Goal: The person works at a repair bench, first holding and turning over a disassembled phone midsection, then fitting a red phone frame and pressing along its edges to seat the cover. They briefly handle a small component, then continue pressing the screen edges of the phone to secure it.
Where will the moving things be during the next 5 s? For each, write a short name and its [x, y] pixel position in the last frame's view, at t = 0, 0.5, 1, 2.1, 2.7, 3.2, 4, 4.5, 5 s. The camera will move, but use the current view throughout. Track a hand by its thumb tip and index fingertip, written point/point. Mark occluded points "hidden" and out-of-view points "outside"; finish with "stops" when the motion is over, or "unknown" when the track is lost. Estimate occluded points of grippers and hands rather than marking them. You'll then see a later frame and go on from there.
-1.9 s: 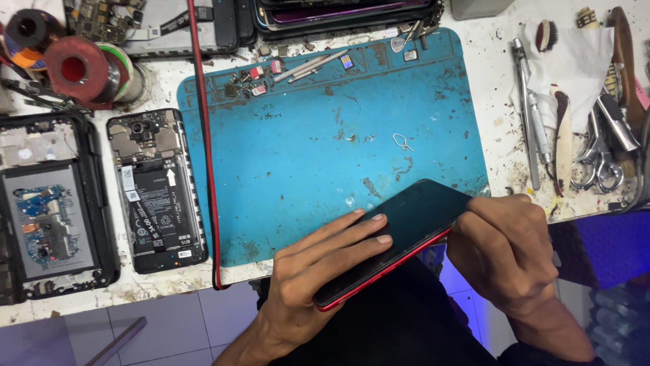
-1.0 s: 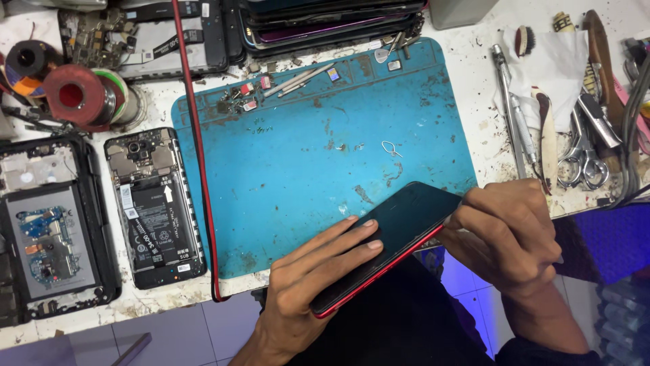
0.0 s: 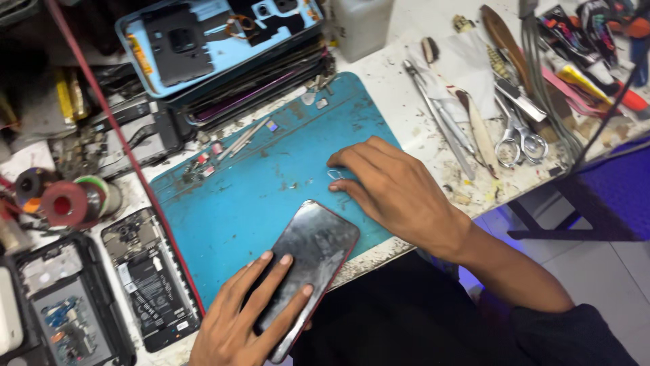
red-framed smartphone: [303, 272] [308, 263] [310, 257] [257, 237] [267, 239] [276, 241] [301, 229] stops
flat metal pry blade with yellow end: [522, 102] [522, 102] [522, 102] [522, 102] [522, 102] [522, 102] [499, 71] [497, 75] [496, 79]
gray multi-strand cable: [543, 91] [543, 91] [543, 91] [572, 49] [611, 20] [539, 89] stops
left hand: [293, 321]/[306, 287] [299, 314]/[314, 279] [299, 308]/[307, 277] [253, 256]/[257, 241] [263, 258]/[266, 241] [265, 270]/[267, 251] [327, 255]/[302, 211] [328, 256]/[301, 207] [329, 252]/[300, 205]
right hand: [337, 190]/[338, 167] [350, 185]/[342, 170] [312, 116]/[298, 105] [484, 127]/[497, 107] [490, 114]/[493, 97] [505, 101]/[519, 82] [498, 85]/[520, 58] [520, 75]/[525, 50] [498, 81]/[522, 38]

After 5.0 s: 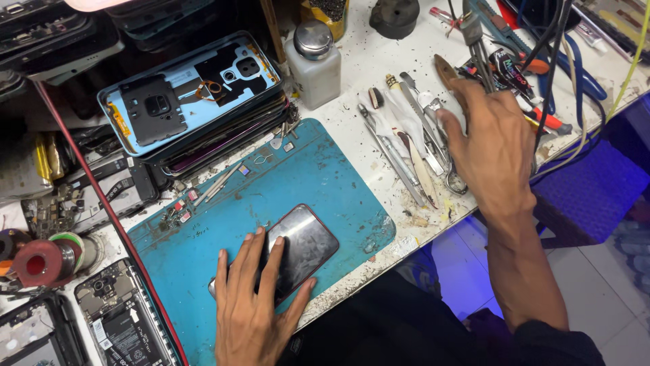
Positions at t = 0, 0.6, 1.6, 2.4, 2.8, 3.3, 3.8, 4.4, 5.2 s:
flat metal pry blade with yellow end: [437, 116] [377, 250] [365, 280] [377, 294] [381, 298] [374, 280] [425, 287] [424, 315] [453, 281]
left hand: [308, 285]/[276, 242] [357, 291]/[327, 259] [345, 280]/[336, 276] [352, 286]/[348, 281] [369, 292]/[359, 280] [357, 274]/[347, 271] [370, 294]/[349, 279] [364, 312]/[358, 312] outside
right hand: [441, 117]/[452, 82] [389, 248]/[389, 204] [378, 296]/[389, 270] [389, 295]/[407, 265] [395, 297]/[387, 273] [382, 287]/[394, 257] [458, 283]/[385, 272] [447, 308]/[376, 310] [458, 292]/[436, 272]

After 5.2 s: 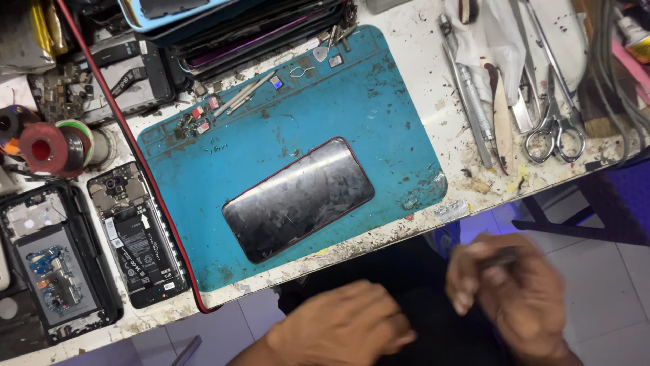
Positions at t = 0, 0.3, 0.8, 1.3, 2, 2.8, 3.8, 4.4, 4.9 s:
red-framed smartphone: [299, 199] [299, 199] [305, 194] [313, 248] [304, 241] [311, 230] [310, 229] [306, 262] [309, 250]
flat metal pry blade with yellow end: [498, 260] [537, 226] [549, 218] [426, 235] [426, 229] [406, 236] [349, 166] [280, 195] [266, 168]
left hand: [392, 341]/[386, 330] [408, 326]/[409, 314] [363, 252]/[315, 189] [343, 279]/[293, 230] [337, 280]/[268, 217] [316, 308]/[217, 235] [334, 317]/[349, 295] [318, 307]/[349, 283] [328, 300]/[350, 273]
right hand: [498, 273]/[475, 244] [523, 229]/[524, 212] [530, 222]/[555, 193] [424, 244]/[431, 218] [418, 237]/[427, 209] [399, 252]/[388, 223] [324, 228]/[307, 139] [284, 242]/[244, 190] [280, 191]/[256, 180]

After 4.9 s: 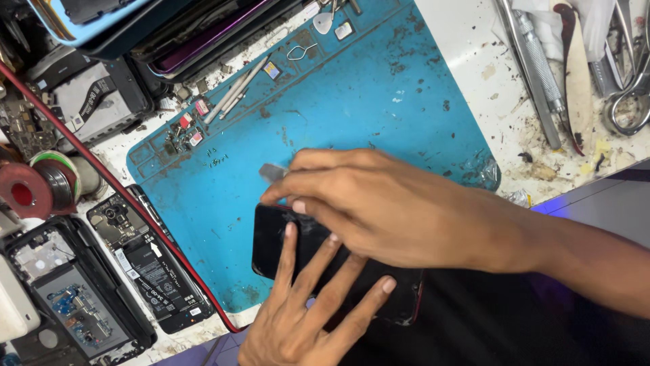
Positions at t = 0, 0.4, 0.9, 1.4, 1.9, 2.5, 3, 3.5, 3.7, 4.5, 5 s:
red-framed smartphone: [338, 264] [349, 252] [349, 264] [348, 266] [343, 265] [344, 269] [346, 270] [348, 270] [352, 272] [344, 273] [344, 268]
flat metal pry blade with yellow end: [276, 177] [350, 198] [435, 222] [441, 228] [443, 229] [414, 234] [396, 229] hidden hidden hidden hidden
left hand: [364, 303]/[386, 276] [397, 299]/[389, 263] [370, 308]/[269, 242] [366, 312]/[257, 250] [362, 302]/[248, 242] [363, 310]/[241, 251] [368, 316]/[251, 254] [372, 313]/[256, 258] [372, 311]/[259, 255] [373, 307]/[286, 251] [368, 296]/[282, 240]
right hand: [296, 204]/[267, 192] [456, 181]/[439, 150] [427, 243]/[413, 214] [438, 254]/[415, 223] [447, 263]/[416, 230] [425, 275]/[393, 233] [399, 275]/[377, 226] [379, 263]/[359, 226] [376, 249]/[360, 217] [330, 245]/[305, 206] [332, 227]/[301, 195]

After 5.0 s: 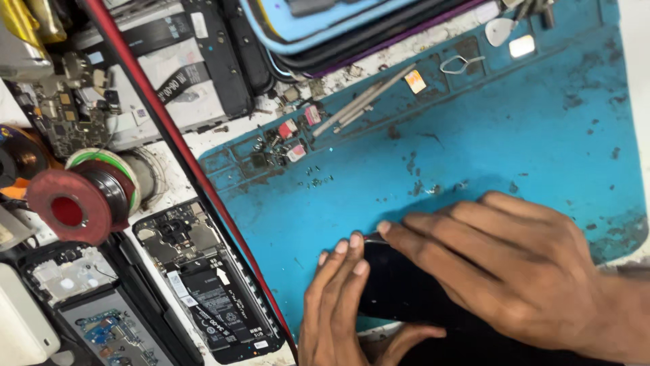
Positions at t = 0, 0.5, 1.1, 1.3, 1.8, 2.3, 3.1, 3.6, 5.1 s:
red-framed smartphone: [421, 300] [434, 275] [417, 268] [416, 270] [428, 266] [409, 261] [412, 255] [413, 253] [430, 245]
flat metal pry blade with yellow end: hidden [389, 193] outside [545, 355] [522, 213] [475, 232] [469, 196] [470, 195] [484, 184]
left hand: [438, 327]/[355, 265] [417, 312]/[338, 250] [420, 336]/[319, 286] [453, 333]/[354, 256] [464, 277]/[406, 203] [456, 284]/[346, 207] [461, 273]/[359, 202] [456, 263]/[364, 202] [474, 249]/[385, 196]
right hand: [430, 263]/[397, 224] [402, 208]/[381, 167] [500, 341]/[527, 299] [506, 349]/[484, 294] [527, 236]/[525, 188] [474, 258]/[471, 199] [489, 243]/[488, 191] [486, 231]/[483, 190] [493, 210]/[509, 193]

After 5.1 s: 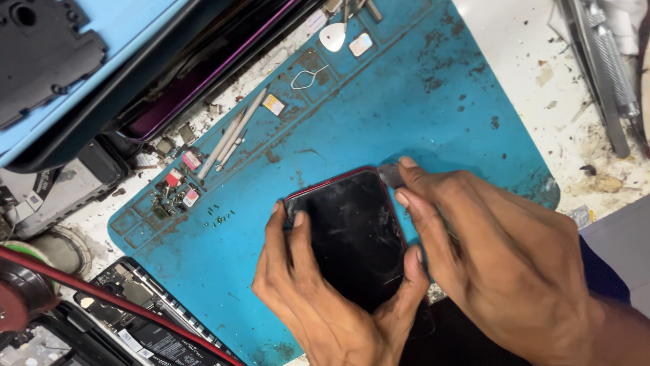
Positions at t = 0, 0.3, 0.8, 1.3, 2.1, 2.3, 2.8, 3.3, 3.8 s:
red-framed smartphone: [357, 249] [357, 252] [355, 254] [357, 255] [356, 255] [361, 263] stops
flat metal pry blade with yellow end: [393, 177] [389, 174] [381, 172] [383, 171] [412, 172] [424, 186] [399, 181] [405, 180] [427, 183]
left hand: [412, 239]/[293, 215] [413, 238]/[304, 218] [408, 238]/[292, 217] [411, 235]/[309, 218] [412, 246]/[286, 218] [415, 243]/[306, 224] [419, 251]/[320, 229] [420, 249]/[294, 224] [419, 253]/[304, 233]
right hand: [408, 201]/[418, 180] [412, 201]/[406, 162] [413, 204]/[403, 168] [407, 195]/[402, 164] [411, 191]/[413, 156] [418, 201]/[419, 165] [426, 209]/[413, 170] [428, 211]/[414, 166] [415, 201]/[408, 169]

